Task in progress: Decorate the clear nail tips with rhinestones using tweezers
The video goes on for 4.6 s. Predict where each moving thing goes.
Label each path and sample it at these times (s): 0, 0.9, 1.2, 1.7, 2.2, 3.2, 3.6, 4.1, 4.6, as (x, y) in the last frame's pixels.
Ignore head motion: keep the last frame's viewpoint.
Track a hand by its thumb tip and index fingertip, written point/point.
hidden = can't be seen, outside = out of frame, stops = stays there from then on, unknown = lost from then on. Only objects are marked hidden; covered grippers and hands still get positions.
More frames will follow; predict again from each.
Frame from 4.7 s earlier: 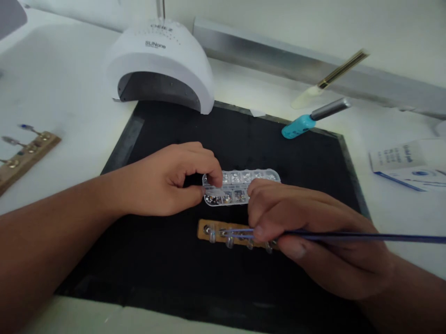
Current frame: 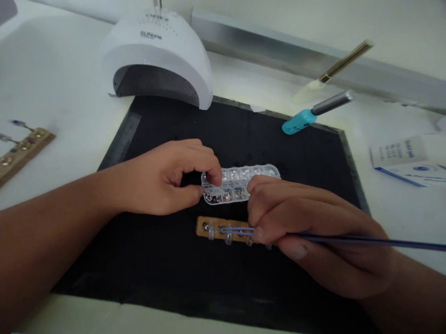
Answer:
blue-purple tweezers: (341, 240) (344, 243) (353, 225) (340, 171) (329, 179) (318, 192) (321, 191) stops
left hand: (201, 183)/(217, 189) (200, 184)/(216, 190) (198, 184)/(217, 189) (198, 186)/(220, 192) (209, 182)/(220, 187) (214, 180)/(226, 185) (212, 180)/(225, 186) stops
right hand: (282, 248)/(260, 247) (281, 247)/(261, 251) (314, 244)/(280, 240) (294, 180)/(272, 188) (261, 185)/(247, 192) (250, 191)/(243, 195) (248, 190)/(239, 194) (249, 191)/(242, 198) (247, 193)/(241, 200)

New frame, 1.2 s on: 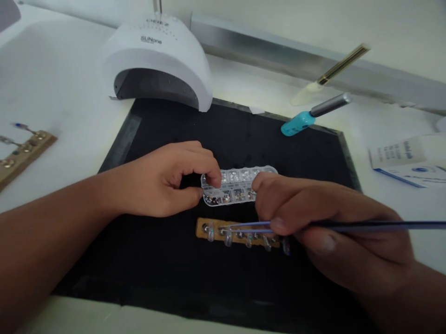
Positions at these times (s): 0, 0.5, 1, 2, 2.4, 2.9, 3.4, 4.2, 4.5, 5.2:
blue-purple tweezers: (348, 226) (337, 173) (326, 181) (315, 193) (318, 192) (319, 192) (319, 192) (323, 187) (324, 190) (322, 192)
left hand: (197, 185)/(216, 190) (198, 188)/(219, 194) (209, 184)/(219, 189) (213, 181)/(225, 186) (211, 182)/(224, 187) (213, 182)/(225, 187) (211, 184)/(222, 188) (211, 182)/(223, 187) stops
right hand: (311, 245)/(277, 242) (291, 182)/(271, 190) (259, 187)/(246, 194) (248, 193)/(241, 197) (246, 191)/(238, 196) (248, 192)/(241, 199) (246, 195)/(239, 202) (253, 190)/(242, 199) (254, 191)/(244, 199) (252, 194)/(242, 196)

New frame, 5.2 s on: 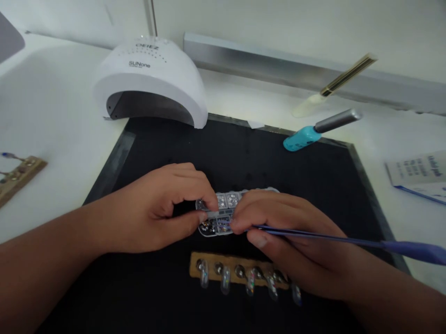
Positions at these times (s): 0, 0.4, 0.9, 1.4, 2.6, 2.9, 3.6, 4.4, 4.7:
blue-purple tweezers: (330, 238) (334, 237) (332, 240) (331, 240) (326, 236) (325, 236) (330, 246) stops
right hand: (246, 230)/(235, 231) (249, 228)/(239, 235) (249, 235)/(238, 239) (252, 236)/(242, 240) (249, 232)/(239, 239) (251, 233)/(240, 237) (247, 233)/(235, 243) (246, 232)/(230, 238) (245, 233)/(233, 237)

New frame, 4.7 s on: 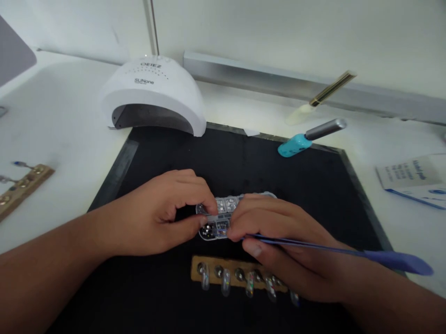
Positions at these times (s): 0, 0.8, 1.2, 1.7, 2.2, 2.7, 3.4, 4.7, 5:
blue-purple tweezers: (321, 247) (322, 237) (322, 237) (326, 234) (326, 214) (326, 206) (325, 196) (308, 198) (351, 235)
left hand: (205, 213)/(216, 220) (206, 214)/(216, 221) (204, 214)/(215, 221) (204, 214)/(215, 221) (203, 216)/(215, 223) (205, 222)/(218, 224) (209, 233)/(207, 231) (221, 212)/(218, 220) (216, 209)/(218, 220)
right hand: (243, 236)/(231, 239) (249, 235)/(239, 242) (246, 237)/(238, 245) (247, 234)/(240, 243) (276, 224)/(257, 236) (269, 219)/(264, 242) (292, 193)/(285, 213) (271, 201)/(264, 219) (270, 226)/(258, 242)

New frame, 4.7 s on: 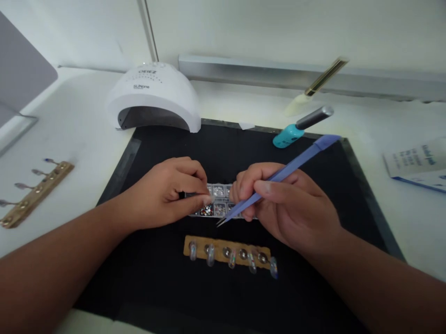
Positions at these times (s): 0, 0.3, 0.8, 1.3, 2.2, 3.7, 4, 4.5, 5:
blue-purple tweezers: (279, 176) (308, 203) (289, 202) (290, 210) (288, 214) (289, 222) (289, 216) (286, 213) hidden
clear plastic rhinestone box: (223, 201) (223, 198) (218, 195) (219, 196) (219, 196) (219, 196) (219, 197) (217, 200) (217, 209)
left hand: (212, 196)/(211, 204) (208, 194)/(211, 204) (208, 192)/(209, 204) (207, 192)/(210, 205) (207, 192)/(209, 205) (205, 193)/(208, 204) (205, 193)/(208, 205) (203, 196)/(206, 203) (198, 207)/(208, 201)
right hand: (248, 181)/(243, 197) (248, 202)/(236, 215) (240, 204)/(229, 210) (238, 212)/(231, 219) (237, 214)/(224, 214) (238, 216)/(230, 221) (236, 211)/(228, 218) (250, 215)/(234, 218) unknown

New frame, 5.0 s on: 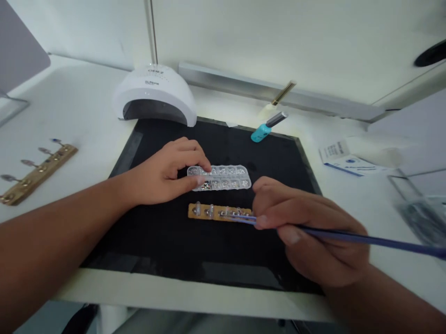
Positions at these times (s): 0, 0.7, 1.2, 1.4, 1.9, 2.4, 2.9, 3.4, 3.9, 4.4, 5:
blue-purple tweezers: (338, 236) (300, 232) (296, 236) (296, 236) (295, 236) (296, 239) (311, 191) (311, 186) (301, 223) (298, 227) (297, 233)
left hand: (205, 177)/(211, 175) (199, 205)/(209, 219) (197, 209)/(206, 225) (197, 209)/(205, 225) (198, 213)/(212, 229) (200, 213)/(211, 226) (201, 215)/(208, 225) (202, 212)/(209, 222) (199, 203)/(206, 212) (199, 198)/(207, 205) (198, 200)/(207, 206)
right hand: (279, 230)/(259, 229) (257, 232)/(247, 232) (254, 234)/(246, 235) (254, 233)/(244, 233) (256, 232)/(243, 234) (255, 233)/(243, 235) (294, 195)/(276, 202) (290, 189)/(275, 193) (272, 226)/(255, 229) (261, 228)/(244, 230) (260, 230)/(243, 234)

